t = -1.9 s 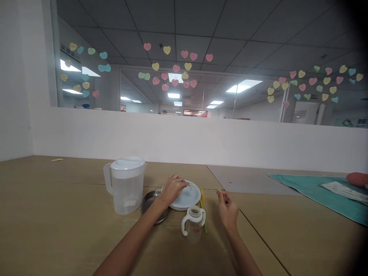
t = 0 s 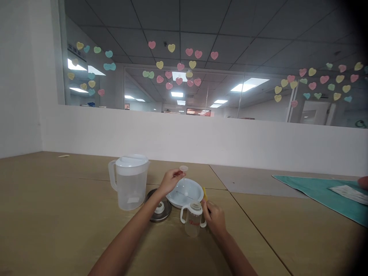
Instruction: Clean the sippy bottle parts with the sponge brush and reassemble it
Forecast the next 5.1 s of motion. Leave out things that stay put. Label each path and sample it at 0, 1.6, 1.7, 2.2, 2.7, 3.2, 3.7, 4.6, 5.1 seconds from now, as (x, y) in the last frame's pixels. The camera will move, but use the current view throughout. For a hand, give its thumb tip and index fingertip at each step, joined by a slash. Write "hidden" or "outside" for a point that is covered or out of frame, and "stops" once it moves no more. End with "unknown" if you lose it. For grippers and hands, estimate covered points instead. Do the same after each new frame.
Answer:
white screw collar: (160, 207) (160, 207) (160, 207) (165, 190) (209, 207) (207, 207) (218, 209) (197, 202) (196, 203)
clear dome cap: (183, 170) hidden hidden hidden (160, 194) stops
clear silicone nipple: hidden hidden hidden hidden hidden (207, 199) (204, 198) (197, 197) (197, 198)
left hand: (185, 174)/(186, 174) (164, 195)/(164, 192) (160, 202)/(160, 198) (165, 185)/(165, 184) (210, 199)/(206, 201) (206, 191)/(206, 197) (212, 208)/(216, 206) (194, 217)/(200, 199) (195, 219)/(197, 197)
right hand: (203, 202)/(204, 213) (204, 202)/(205, 212) (204, 202)/(205, 212) (212, 200)/(208, 203) (203, 206)/(209, 194) (202, 205)/(213, 194) (206, 211)/(220, 197) (197, 205)/(198, 194) (203, 202)/(199, 197)

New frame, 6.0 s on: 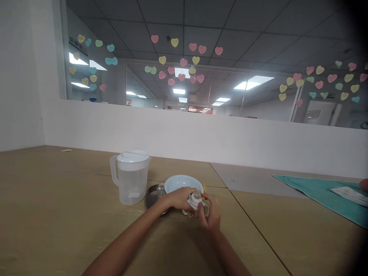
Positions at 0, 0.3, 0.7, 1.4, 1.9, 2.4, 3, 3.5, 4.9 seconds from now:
clear dome cap: (160, 189) (160, 189) (160, 189) (160, 189) hidden hidden (193, 193) stops
left hand: (194, 213)/(200, 200) (194, 215)/(199, 195) (194, 216)/(197, 194) (194, 215)/(195, 194) (178, 200)/(185, 174) (167, 181)/(164, 179) (193, 200)/(199, 188) (192, 203)/(197, 187) (189, 206)/(191, 193)
right hand: (201, 204)/(202, 195) (201, 202)/(202, 192) (204, 202)/(203, 198) (195, 201)/(196, 192) (194, 202)/(196, 195) (193, 203)/(197, 192) (191, 204)/(197, 188) (190, 201)/(196, 190) (188, 207)/(196, 188)

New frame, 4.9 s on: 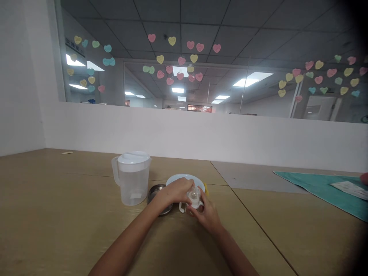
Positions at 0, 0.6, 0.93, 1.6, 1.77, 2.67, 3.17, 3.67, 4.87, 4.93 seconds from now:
white screw collar: (195, 201) (192, 199) (193, 198) (193, 197) (194, 196) (191, 196) (188, 184) (187, 179) stops
clear dome cap: (194, 194) (180, 184) hidden hidden hidden hidden hidden hidden hidden hidden
clear silicone nipple: hidden (193, 194) (193, 194) hidden hidden hidden (187, 178) (187, 174) stops
thin straw with weighted ball: hidden hidden hidden hidden hidden hidden (186, 214) (186, 215) (208, 183) (210, 183)
left hand: (191, 205)/(193, 192) (175, 188)/(183, 178) (180, 194)/(191, 185) (194, 203)/(198, 189) (195, 204)/(198, 189) (192, 186)/(188, 189) (188, 171)/(183, 177) (186, 168)/(182, 174) stops
right hand: (190, 206)/(197, 187) (190, 206)/(196, 186) (190, 206)/(196, 187) (188, 206)/(196, 190) (188, 207)/(195, 191) (187, 207)/(195, 189) (187, 206)/(193, 190) (190, 202)/(191, 190) (214, 185)/(209, 185) (215, 185)/(211, 185)

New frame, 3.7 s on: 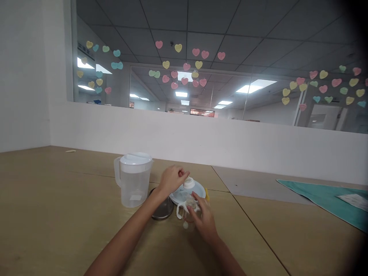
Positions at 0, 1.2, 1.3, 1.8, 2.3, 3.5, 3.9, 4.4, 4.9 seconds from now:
white screw collar: (189, 183) (187, 182) (187, 182) (187, 181) (187, 181) (190, 186) (201, 194) stops
thin straw with weighted ball: (186, 220) (210, 189) (212, 189) (210, 193) hidden hidden hidden hidden hidden
left hand: (187, 172)/(183, 178) (187, 172)/(184, 176) (187, 172)/(184, 175) (186, 174)/(185, 176) (186, 174)/(185, 176) (189, 178)/(190, 180) (202, 192)/(202, 188) (201, 192)/(207, 188) (195, 178)/(195, 174)
right hand: (190, 207)/(192, 194) (215, 191)/(211, 190) (217, 191)/(212, 190) (221, 193)/(220, 193) unknown

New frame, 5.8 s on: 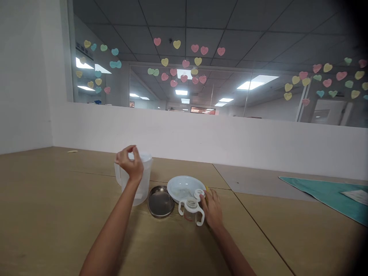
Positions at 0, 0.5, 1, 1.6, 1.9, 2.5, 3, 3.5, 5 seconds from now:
translucent plastic pitcher: (138, 180) (139, 179) (140, 177) (148, 175) (151, 176) (150, 170) (164, 171) (165, 176) (138, 177)
white screw collar: (199, 194) (199, 196) (194, 198) (190, 196) stops
right hand: (202, 196)/(202, 192) (202, 196)/(201, 192) (199, 197)/(198, 195) (208, 197)/(201, 200) (199, 206)/(197, 210) (199, 206)/(198, 215) stops

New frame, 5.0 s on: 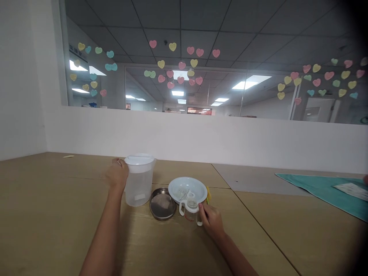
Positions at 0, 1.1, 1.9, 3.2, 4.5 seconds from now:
yellow sponge brush with green handle: (209, 197) (209, 200) (209, 201) (209, 200) (212, 183)
left hand: (122, 162)/(121, 162) (187, 190)/(188, 191) (184, 187)/(186, 188) (185, 187)/(187, 176) (172, 177)/(173, 174)
right hand: (201, 206)/(201, 216) (210, 209)/(209, 208) (210, 210)/(208, 208) (210, 209)/(207, 208) (219, 195)/(217, 190)

